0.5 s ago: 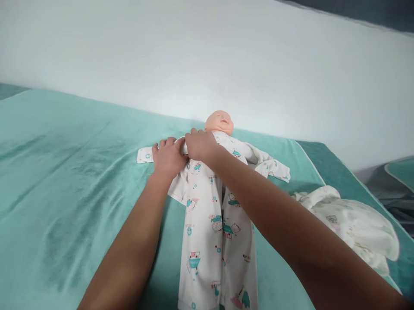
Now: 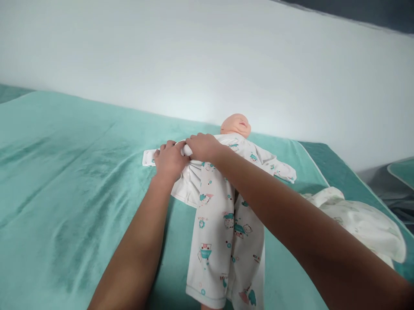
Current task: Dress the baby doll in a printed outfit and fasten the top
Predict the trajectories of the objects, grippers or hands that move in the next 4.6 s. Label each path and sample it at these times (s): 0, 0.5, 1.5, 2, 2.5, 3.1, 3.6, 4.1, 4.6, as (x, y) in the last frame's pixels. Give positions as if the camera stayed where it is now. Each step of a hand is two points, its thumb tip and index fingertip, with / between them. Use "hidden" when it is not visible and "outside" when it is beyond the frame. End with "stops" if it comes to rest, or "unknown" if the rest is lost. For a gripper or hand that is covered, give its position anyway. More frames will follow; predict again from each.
baby doll: (230, 151) (236, 156) (221, 151) (223, 150) (212, 148) (207, 151) (220, 150) (223, 154) (220, 157)
white printed baby top: (189, 181) (195, 178) (256, 182) (255, 185) (252, 178) (252, 180) (270, 177) stops
white printed baby pants: (228, 222) (228, 222) (228, 222) (228, 222) (228, 222) (228, 222) (224, 207) (228, 215) (224, 236)
left hand: (187, 154)/(187, 143) (185, 150)/(178, 145) (173, 149)/(173, 140) (251, 156)/(247, 154) (242, 149)/(244, 145) (241, 148)/(242, 144) (214, 144)/(208, 136) (224, 152)/(216, 156) (208, 153)/(194, 169)
right hand: (194, 154)/(192, 148) (199, 145)/(200, 139) (267, 160)/(263, 148) (263, 156)/(262, 151) (272, 157)/(264, 153) (286, 158)/(288, 147) (237, 154)/(233, 145) (228, 160)/(229, 152) (237, 161)/(250, 173)

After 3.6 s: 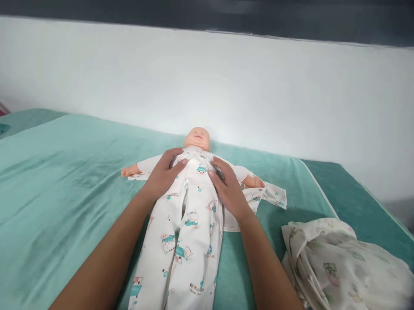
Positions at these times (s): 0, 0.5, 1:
baby doll: (195, 168) (193, 172) (189, 176)
white printed baby pants: (182, 231) (183, 241) (174, 267)
left hand: (186, 162)/(186, 154) (191, 171)/(185, 174) (176, 171)/(162, 187)
right hand: (210, 173)/(209, 164) (196, 179)/(200, 170) (206, 180)/(223, 194)

